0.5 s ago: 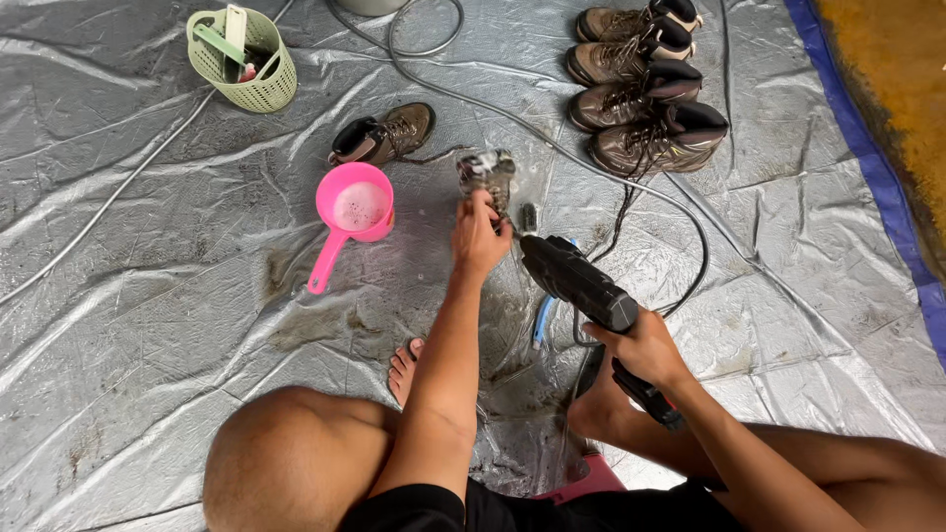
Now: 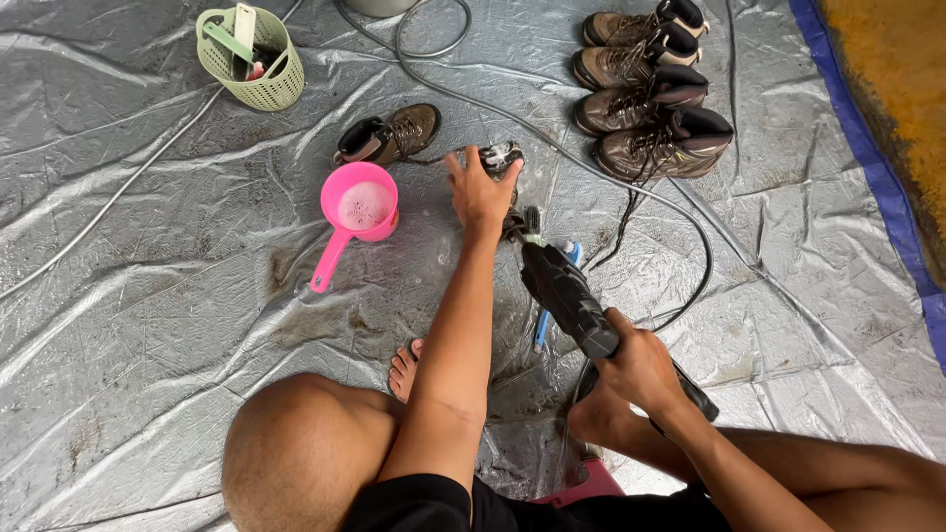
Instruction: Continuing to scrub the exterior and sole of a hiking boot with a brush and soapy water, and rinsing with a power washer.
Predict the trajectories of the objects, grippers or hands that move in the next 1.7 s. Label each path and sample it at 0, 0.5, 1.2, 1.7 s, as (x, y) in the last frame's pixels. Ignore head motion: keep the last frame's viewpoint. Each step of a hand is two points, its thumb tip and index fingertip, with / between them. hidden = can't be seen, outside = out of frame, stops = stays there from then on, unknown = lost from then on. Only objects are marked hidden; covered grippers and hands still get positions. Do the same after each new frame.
black cordless power washer: (573, 303) (604, 305) (612, 341) (626, 347)
left hand: (521, 160)/(475, 149) (519, 160)/(479, 148) (514, 138)/(466, 136) (496, 129)/(450, 131)
right hand: (587, 358)/(599, 336) (639, 328)/(607, 295) (659, 373)/(629, 341) (661, 385)/(646, 342)

